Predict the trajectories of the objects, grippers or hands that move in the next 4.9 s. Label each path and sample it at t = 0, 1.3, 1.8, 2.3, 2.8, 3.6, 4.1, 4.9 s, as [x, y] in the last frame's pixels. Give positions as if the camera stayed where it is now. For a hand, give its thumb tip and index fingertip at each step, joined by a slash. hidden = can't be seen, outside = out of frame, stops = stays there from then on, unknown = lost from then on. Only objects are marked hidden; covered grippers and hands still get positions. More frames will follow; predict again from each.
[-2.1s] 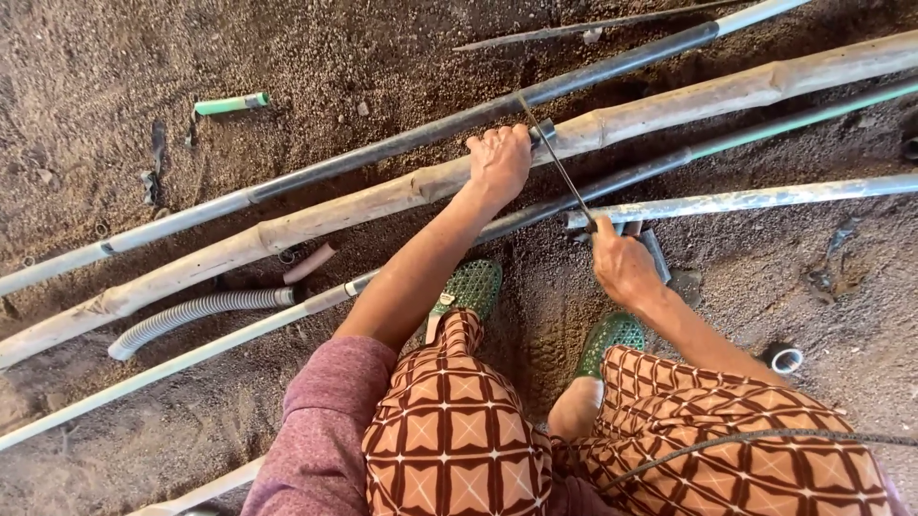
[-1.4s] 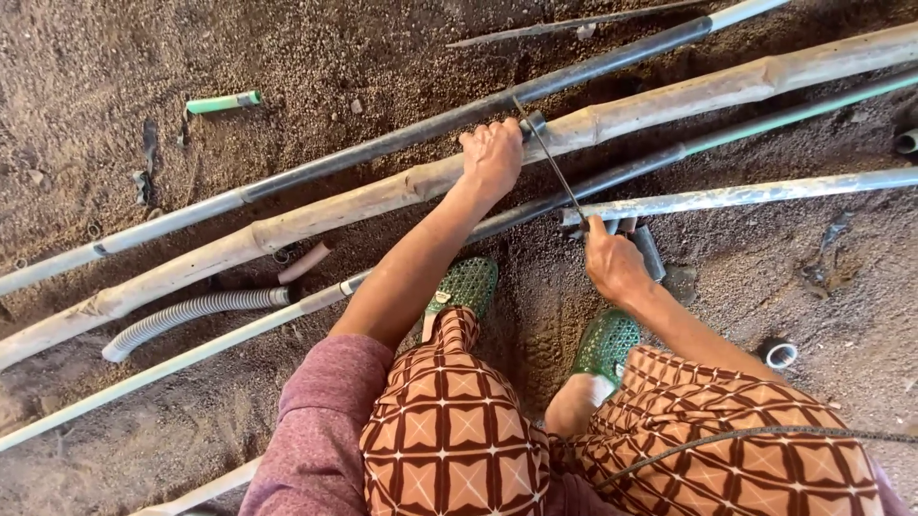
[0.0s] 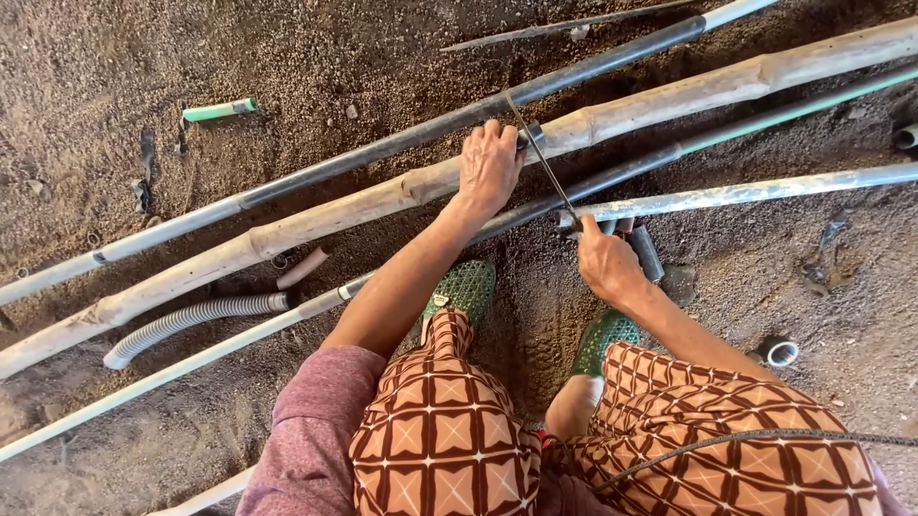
hacksaw: [549, 171] [552, 170] [552, 167] [549, 161] [562, 175] [550, 183] [606, 181] [464, 162]
short dark grey pipe piece: [522, 138] [529, 142] [530, 139] [531, 144] [438, 265] [388, 345] [359, 367] [402, 223]
left hand: [519, 156]/[508, 147] [520, 162]/[513, 152] [512, 160]/[513, 149] [510, 161]/[515, 151] [445, 277]/[444, 269] [398, 351]/[398, 349] [372, 371]/[371, 371] [412, 236]/[398, 222]
right hand: [584, 243]/[582, 232] [583, 243]/[582, 231] [588, 240]/[584, 230] [581, 233]/[577, 226] [599, 248]/[602, 237] [552, 256]/[558, 240] [652, 239]/[646, 213] [507, 237]/[504, 207]

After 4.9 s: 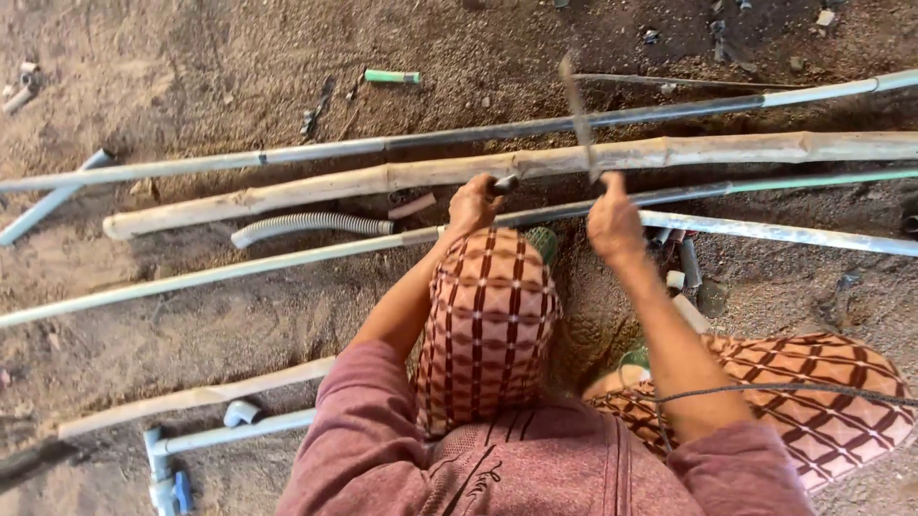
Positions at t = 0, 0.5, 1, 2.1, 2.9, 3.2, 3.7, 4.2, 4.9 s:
hacksaw: [584, 132] [563, 176] [565, 179] [558, 183] [559, 178] [552, 156] [555, 164] [557, 169] [556, 145]
short dark grey pipe piece: [499, 186] [536, 157] stops
left hand: [504, 198]/[495, 185] [533, 168]/[530, 155] stops
right hand: [600, 197]/[602, 176] [585, 226]/[580, 219] [585, 236]/[582, 225] [578, 234]/[574, 228] [579, 225]/[573, 217] [572, 209]/[566, 206] [574, 215]/[568, 209] [577, 216]/[571, 212] [575, 194]/[568, 195]

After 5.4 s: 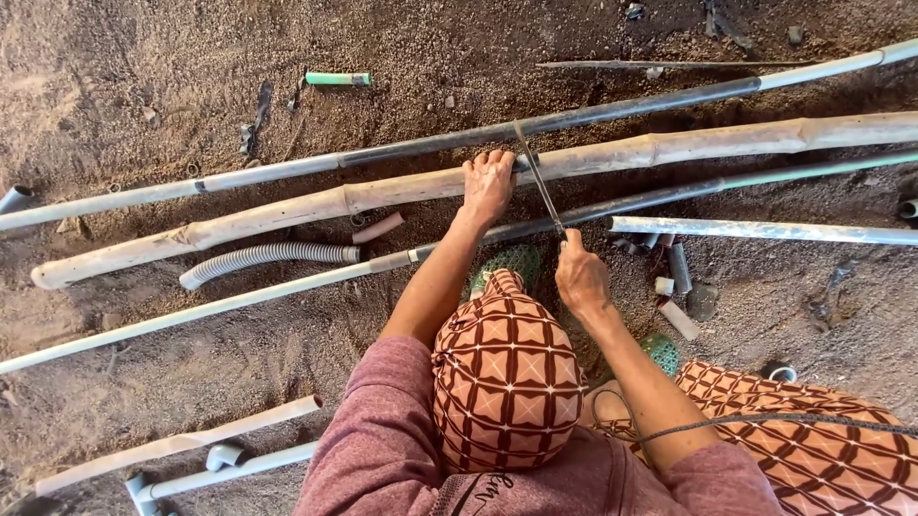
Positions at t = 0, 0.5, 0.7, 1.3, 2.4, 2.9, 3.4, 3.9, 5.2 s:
hacksaw: [544, 191] [537, 183] [537, 177] [530, 167] [543, 191] [539, 184] [533, 173] stops
right hand: [568, 244]/[564, 240] [561, 236]/[555, 235] [559, 230]/[554, 230] [554, 221]/[551, 224] [566, 240]/[560, 241] [564, 233]/[558, 231] [560, 228]/[554, 231] stops

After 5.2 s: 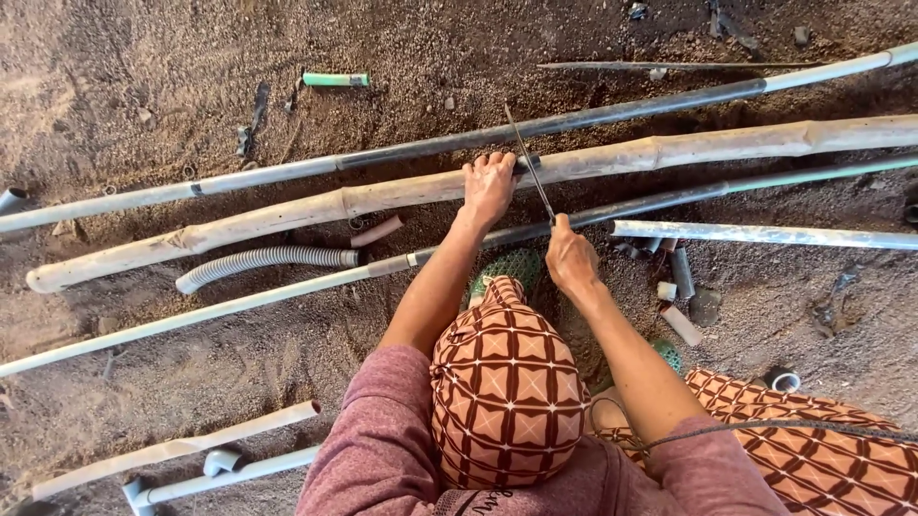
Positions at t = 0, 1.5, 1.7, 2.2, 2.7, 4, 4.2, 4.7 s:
hacksaw: [534, 173] [522, 144] [521, 143] [522, 140] [523, 145] [524, 159] stops
right hand: [560, 230]/[555, 234] [543, 195]/[543, 201] [544, 194]/[543, 200] [543, 195]/[540, 199] [545, 201]/[543, 209] [540, 219]/[540, 209] [547, 225]/[544, 216] [542, 219]/[544, 202]

